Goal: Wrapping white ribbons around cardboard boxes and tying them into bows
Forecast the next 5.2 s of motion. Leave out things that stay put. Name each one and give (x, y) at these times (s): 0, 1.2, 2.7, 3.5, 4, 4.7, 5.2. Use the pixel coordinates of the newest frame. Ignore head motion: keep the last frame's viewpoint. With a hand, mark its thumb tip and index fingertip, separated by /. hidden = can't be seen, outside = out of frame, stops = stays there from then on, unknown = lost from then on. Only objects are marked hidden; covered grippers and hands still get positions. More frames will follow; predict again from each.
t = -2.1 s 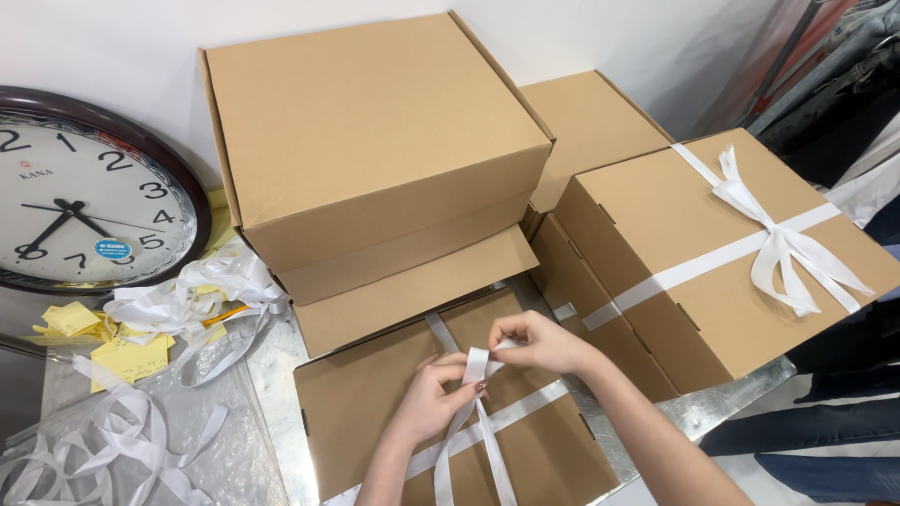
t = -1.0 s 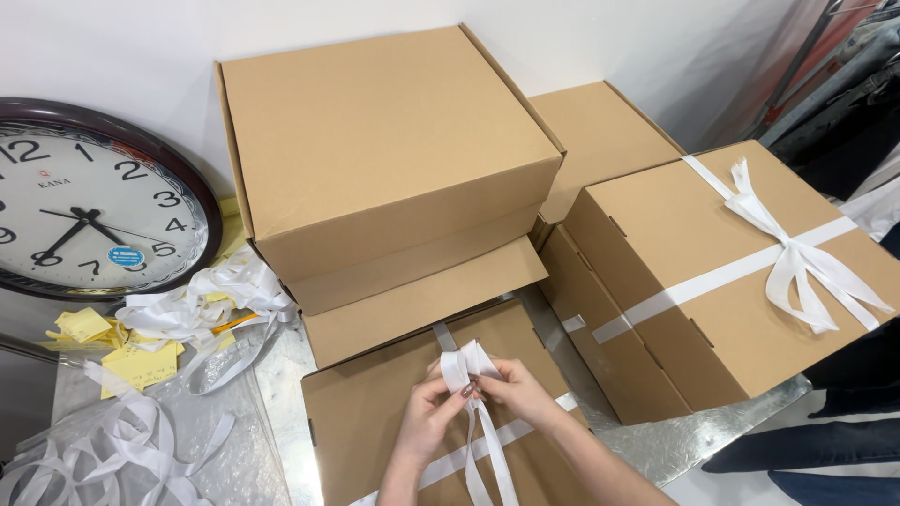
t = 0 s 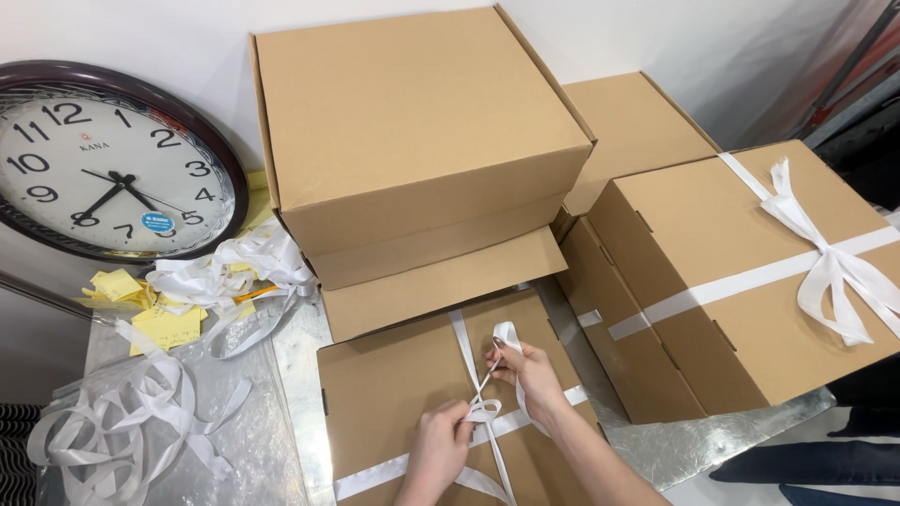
white ribbon: (481, 394) (484, 389) (475, 397) (474, 402) (458, 389) (460, 378) (465, 378)
left hand: (464, 421)/(458, 433) (462, 436)/(460, 442) (472, 434)/(478, 433) (468, 425)/(480, 420) (449, 387)/(454, 368) (438, 382)/(449, 366) (443, 382)/(443, 398)
right hand: (498, 348)/(495, 360) (480, 345)/(484, 363) (455, 358)/(468, 375) (450, 367)/(464, 380) (447, 380)/(463, 391) (454, 387)/(450, 391) (456, 372)/(454, 367)

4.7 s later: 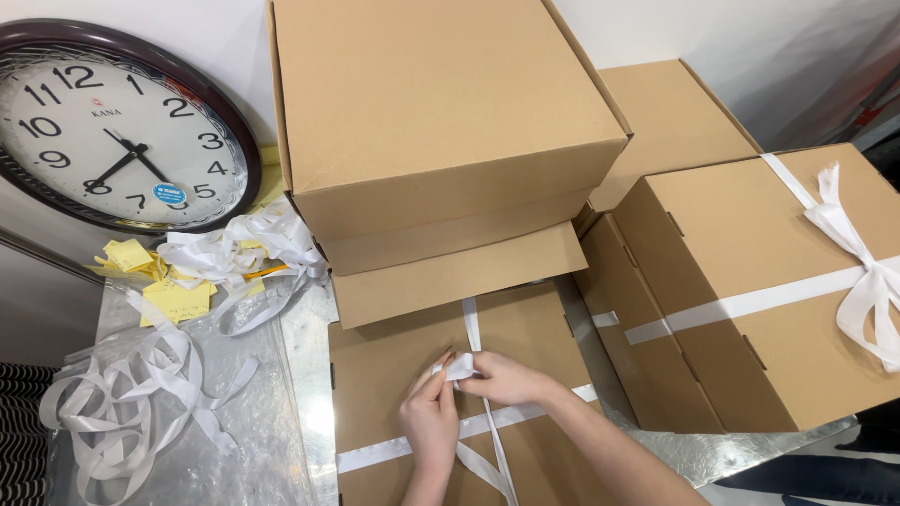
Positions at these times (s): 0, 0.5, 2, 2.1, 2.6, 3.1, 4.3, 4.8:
white ribbon: (467, 374) (472, 374) (482, 376) (482, 376) (487, 372) (484, 378) (489, 373) (496, 377)
left hand: (444, 377)/(457, 361) (450, 376)/(449, 392) (465, 378)/(464, 382) (464, 379)/(457, 396) (479, 375)/(483, 375) (468, 374)/(464, 387) (454, 399)/(442, 436) (458, 426)/(458, 456)
right hand: (461, 383)/(456, 386) (464, 367)/(462, 362) (463, 352)/(466, 363) (463, 347)/(462, 358) (476, 343)/(468, 358) (479, 396)/(490, 368) (512, 335)/(526, 344) (524, 320)/(535, 330)

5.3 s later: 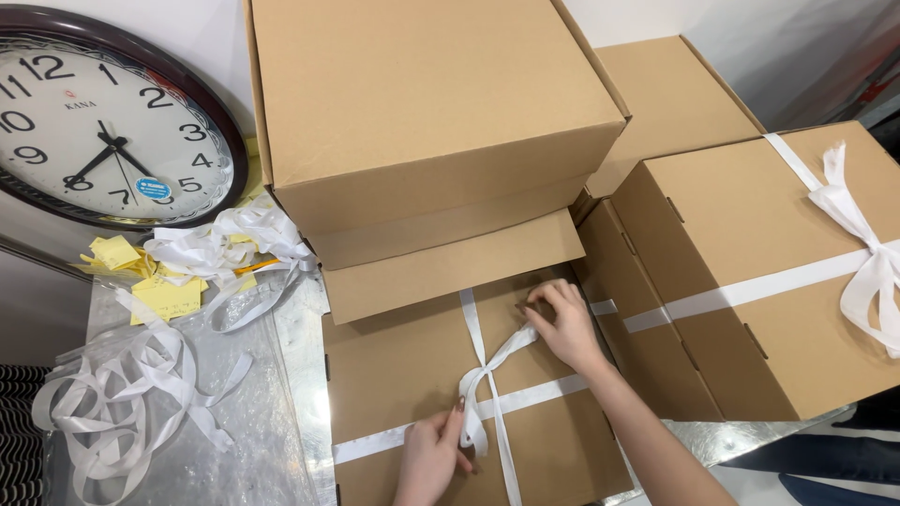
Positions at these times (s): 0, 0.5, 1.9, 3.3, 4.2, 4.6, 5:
left hand: (462, 407)/(466, 444) (466, 419)/(463, 432) (501, 403)/(490, 365) (503, 401)/(494, 367) (465, 402)/(459, 405) (455, 413)/(464, 417) (458, 415)/(466, 416)
right hand: (529, 310)/(532, 303) (493, 353)/(518, 369) (480, 331)/(503, 342) (468, 307)/(474, 311) (491, 369)/(502, 370) (498, 363)/(503, 368) (499, 359)/(505, 364)

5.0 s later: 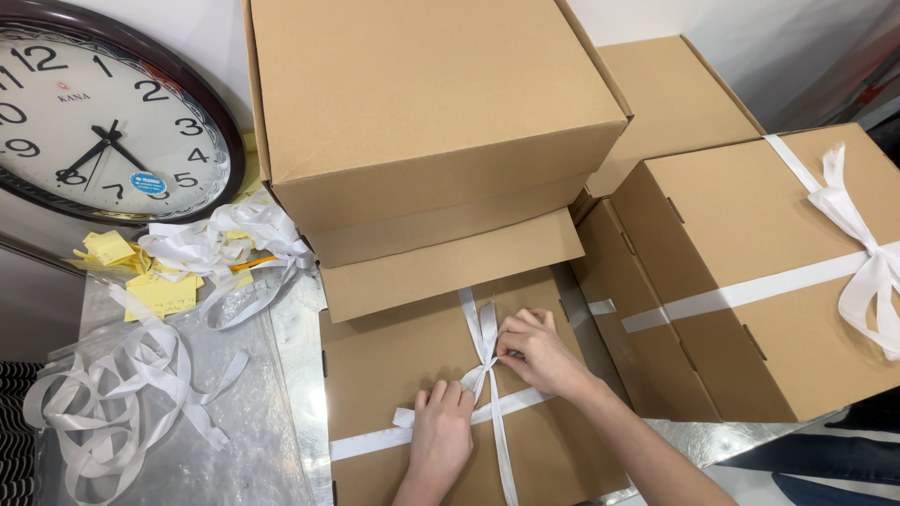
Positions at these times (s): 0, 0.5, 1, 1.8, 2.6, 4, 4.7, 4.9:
brown cardboard box: (463, 384) (463, 384) (449, 405) (481, 459) (514, 480) (504, 468) (506, 480) (515, 500)
white ribbon: (488, 365) (483, 363) (473, 371) (501, 413) (522, 438) (517, 425) (522, 440) (531, 459)
left hand: (457, 413)/(465, 413) (416, 409)/(388, 379) (336, 487)/(329, 487) outside outside outside outside outside
right hand: (499, 357)/(505, 361) (529, 349)/(526, 312) (572, 421)/(568, 403) (616, 472)/(595, 446) outside/(623, 479) (630, 482)/(612, 456) (631, 482)/(617, 460) (630, 490)/(621, 455)

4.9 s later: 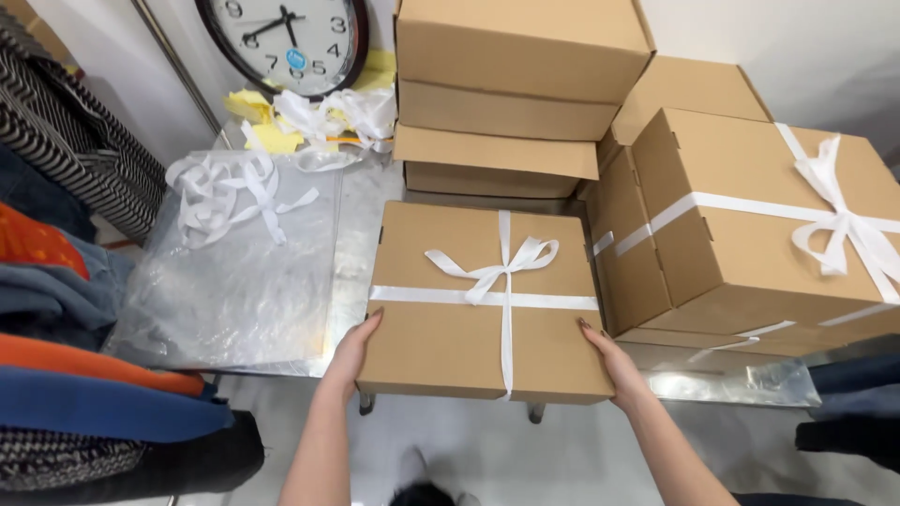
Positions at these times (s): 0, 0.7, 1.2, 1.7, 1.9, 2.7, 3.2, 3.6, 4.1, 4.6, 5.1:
brown cardboard box: (485, 298) (476, 300) (487, 317) (483, 327) (479, 346) (505, 449) outside outside outside outside outside
white ribbon: (506, 270) (497, 269) (508, 286) (505, 297) (502, 317) (535, 415) outside outside outside outside outside
left hand: (400, 306)/(391, 313) (369, 313)/(377, 322) (377, 346)/(376, 384) (372, 354)/(363, 383) (366, 372)/(351, 388) (373, 493)/(365, 488) outside outside outside outside outside
right hand: (577, 328)/(580, 323) (576, 328)/(568, 333) (588, 341)/(581, 339) (586, 352)/(577, 350) (584, 378)/(577, 373) (634, 472)/(614, 464) outside outside outside outside outside

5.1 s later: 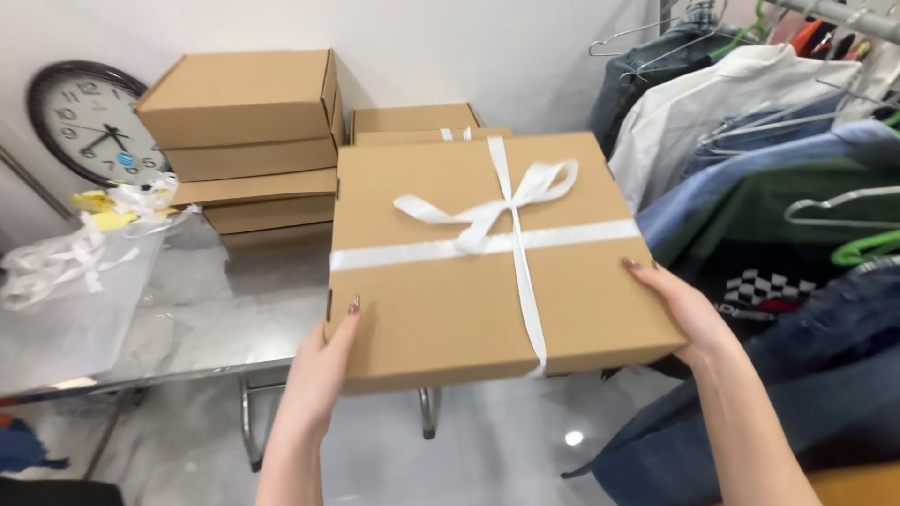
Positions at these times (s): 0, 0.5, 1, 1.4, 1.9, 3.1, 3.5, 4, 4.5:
brown cardboard box: (489, 250) (453, 122) (451, 129) (455, 138) (452, 139) (456, 150) stops
white ribbon: (510, 205) (469, 95) (463, 104) (467, 115) (464, 114) (465, 123) stops
left hand: (357, 301)/(366, 308) (380, 114)/(356, 150) (378, 132)/(372, 153) (382, 148)/(357, 161) (411, 147)/(389, 136) (437, 260)/(400, 225) (473, 375)/(432, 331) (426, 492)/(389, 445) outside
right hand: (631, 263)/(614, 262) (529, 119)/(541, 123) (517, 113)/(520, 114) (524, 127)/(531, 120) (489, 145)/(504, 130) (534, 237)/(545, 210) (579, 337)/(582, 301) (548, 482)/(567, 426) outside

